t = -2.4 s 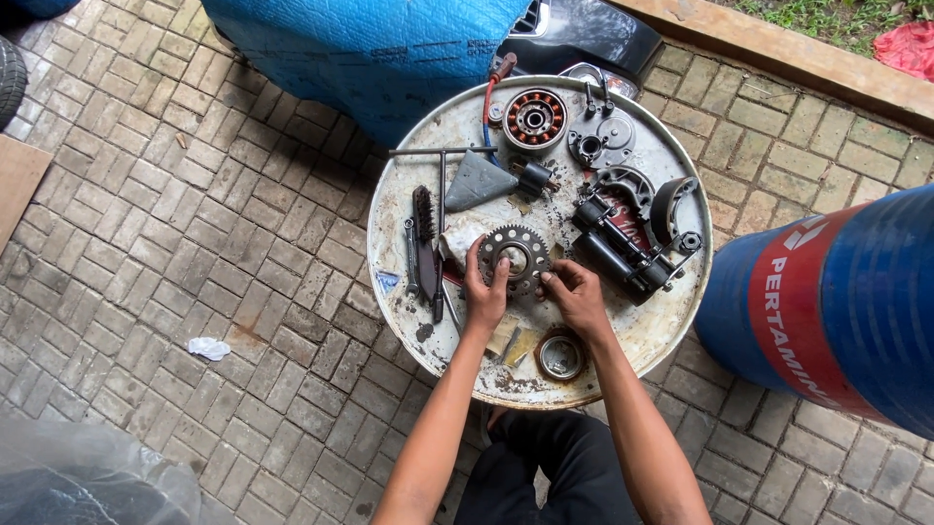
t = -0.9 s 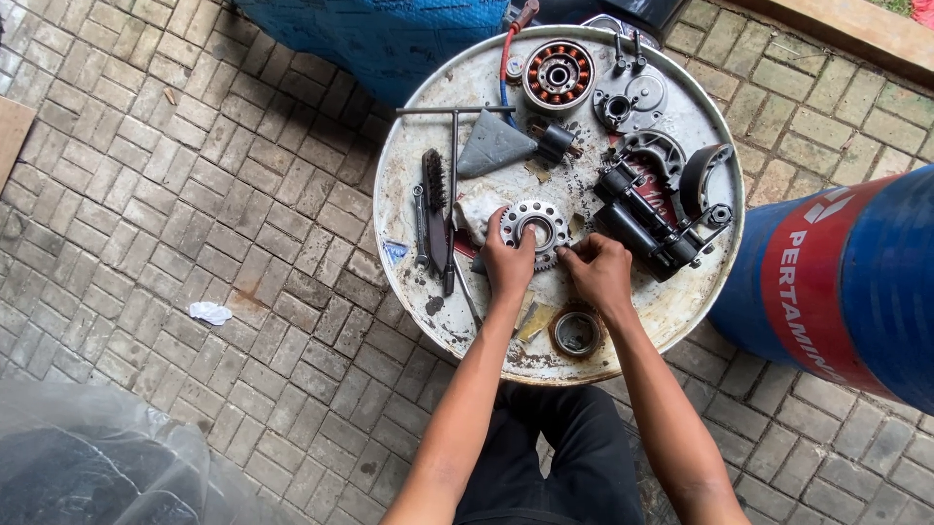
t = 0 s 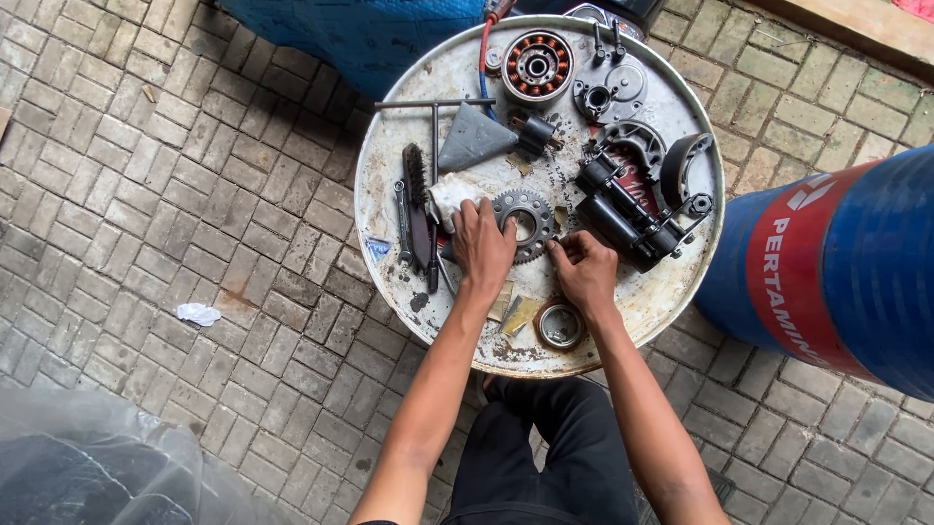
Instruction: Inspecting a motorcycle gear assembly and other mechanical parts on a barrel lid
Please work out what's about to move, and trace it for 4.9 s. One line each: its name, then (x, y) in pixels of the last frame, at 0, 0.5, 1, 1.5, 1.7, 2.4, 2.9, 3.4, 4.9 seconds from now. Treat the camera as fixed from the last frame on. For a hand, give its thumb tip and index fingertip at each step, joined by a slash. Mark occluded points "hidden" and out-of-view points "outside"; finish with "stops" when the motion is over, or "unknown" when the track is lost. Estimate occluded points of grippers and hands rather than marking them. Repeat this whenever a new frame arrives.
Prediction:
left hand: (512, 223)/(488, 205) (538, 255)/(531, 203) (539, 259)/(534, 207) (540, 260)/(534, 207) (539, 260)/(534, 207) (535, 260)/(533, 207) stops
right hand: (552, 243)/(560, 246) (547, 247)/(556, 247) (551, 243)/(557, 249) (552, 235)/(559, 244) (544, 245)/(554, 248) (546, 244)/(555, 251) (546, 242)/(556, 251) (552, 232)/(556, 244) (534, 229)/(542, 238)

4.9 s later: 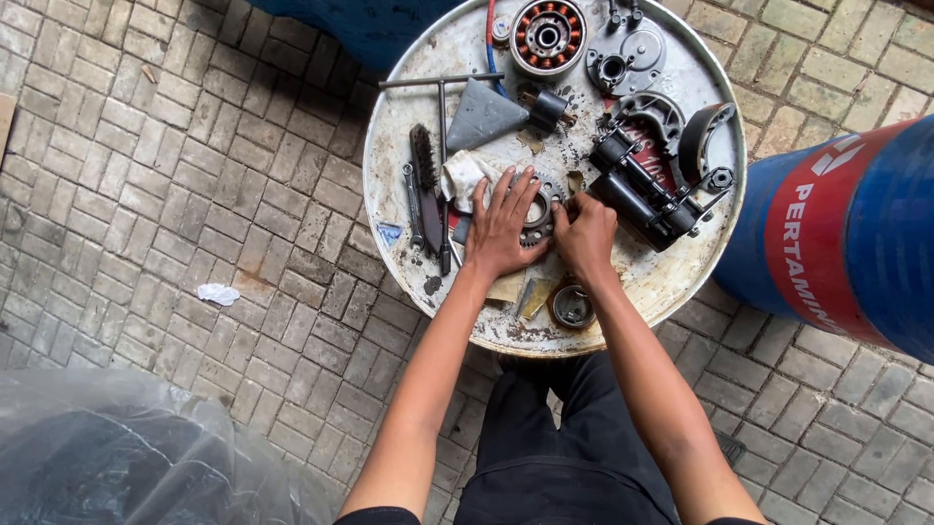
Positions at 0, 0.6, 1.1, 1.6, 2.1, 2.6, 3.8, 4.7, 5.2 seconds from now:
small dark piece of sandpaper: hidden hidden (558, 205) (559, 207) (560, 208) (562, 209) (559, 195) (573, 216) (574, 223)
right hand: (547, 208)/(555, 217) (552, 216)/(562, 224) (552, 215)/(559, 223) (551, 200)/(559, 203) (553, 199)/(559, 205) (553, 215)/(560, 221) (554, 199)/(560, 202) (568, 228)/(574, 227) (572, 232)/(582, 227)

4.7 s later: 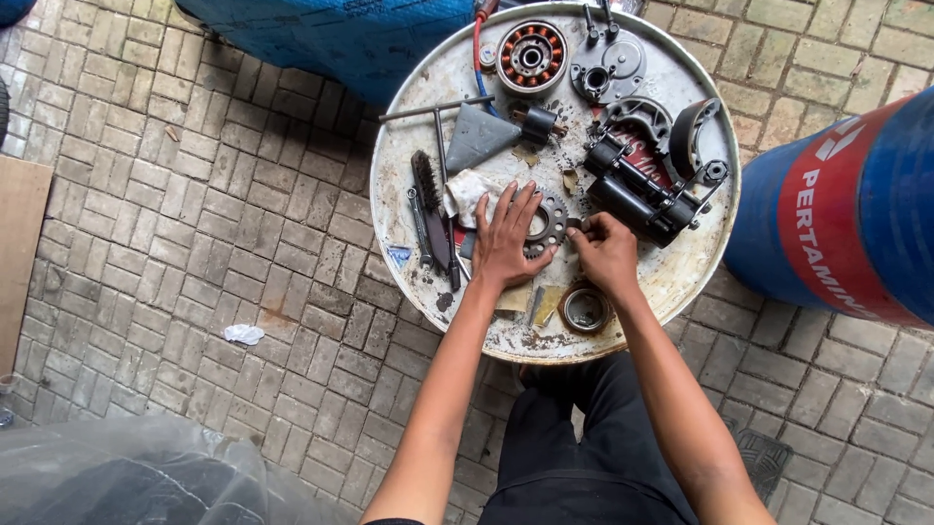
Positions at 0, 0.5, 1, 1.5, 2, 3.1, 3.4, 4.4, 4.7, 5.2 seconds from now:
small dark piece of sandpaper: (574, 223) (575, 229) (577, 247) (577, 228) (568, 238) (561, 230) (558, 235) (558, 240) (559, 236) (571, 215)
right hand: (570, 235)/(577, 233) (574, 238)/(584, 233) (581, 250)/(577, 247) (572, 235)/(569, 232) (564, 241)/(566, 234) (557, 236)/(557, 241) (551, 241)/(555, 244) (555, 245)/(558, 247) (555, 244)/(561, 247) (566, 218)/(572, 221)

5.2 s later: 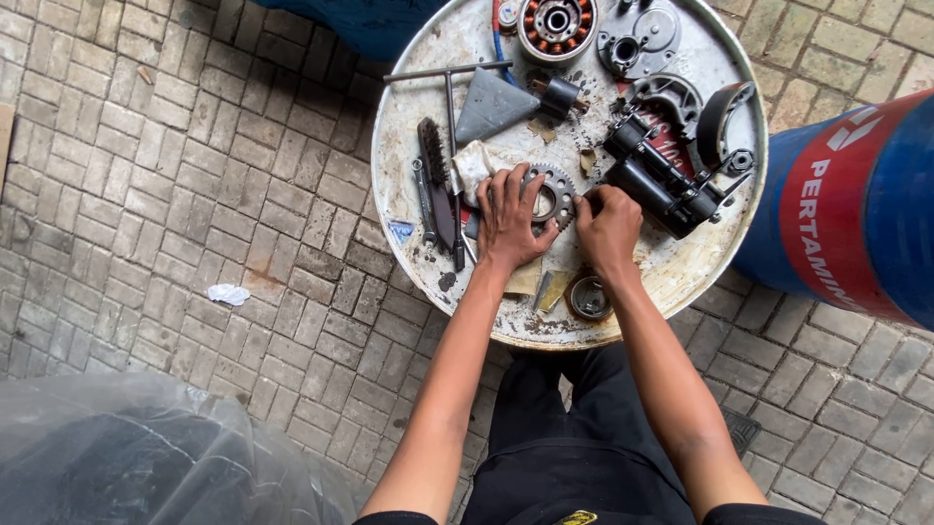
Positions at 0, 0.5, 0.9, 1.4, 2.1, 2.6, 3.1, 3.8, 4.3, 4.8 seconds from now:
small dark piece of sandpaper: (584, 197) (572, 223) (577, 215) (578, 206) (583, 197) (573, 210) (570, 213) (575, 215) (576, 210) (584, 203)
right hand: (578, 200)/(584, 203) (567, 225)/(573, 229) (574, 217)/(574, 225) (573, 209)/(579, 206) (577, 194)/(583, 197) (566, 213)/(576, 214) (567, 214)/(577, 213) (570, 220)/(579, 218) (570, 214)/(583, 214) (576, 210)/(587, 214)

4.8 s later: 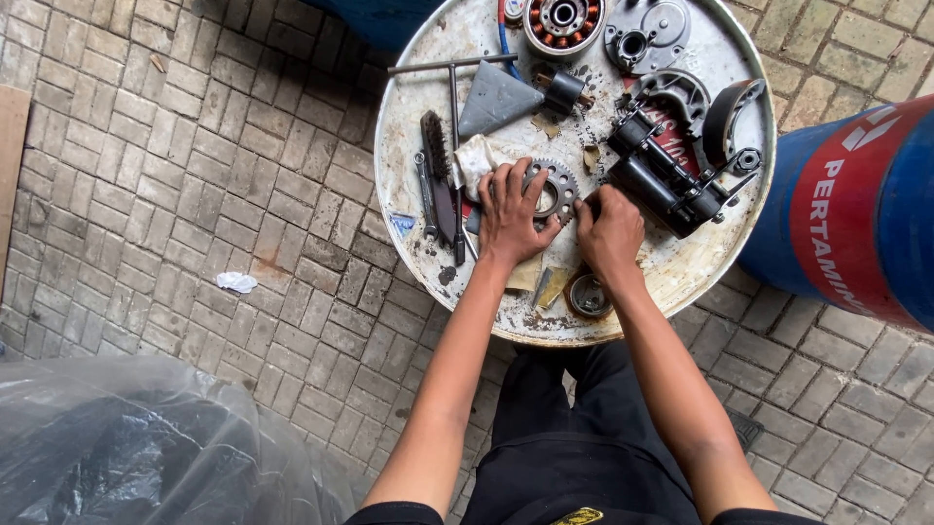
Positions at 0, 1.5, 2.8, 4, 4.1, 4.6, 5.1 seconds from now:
small dark piece of sandpaper: (587, 200) (581, 212) (580, 200) (573, 215) stops
right hand: (578, 207)/(589, 211) (575, 218)/(584, 225) (573, 200)/(583, 206) (580, 231)/(580, 227) (583, 229)/(593, 218) (571, 225)/(582, 216) (572, 226)/(569, 221)

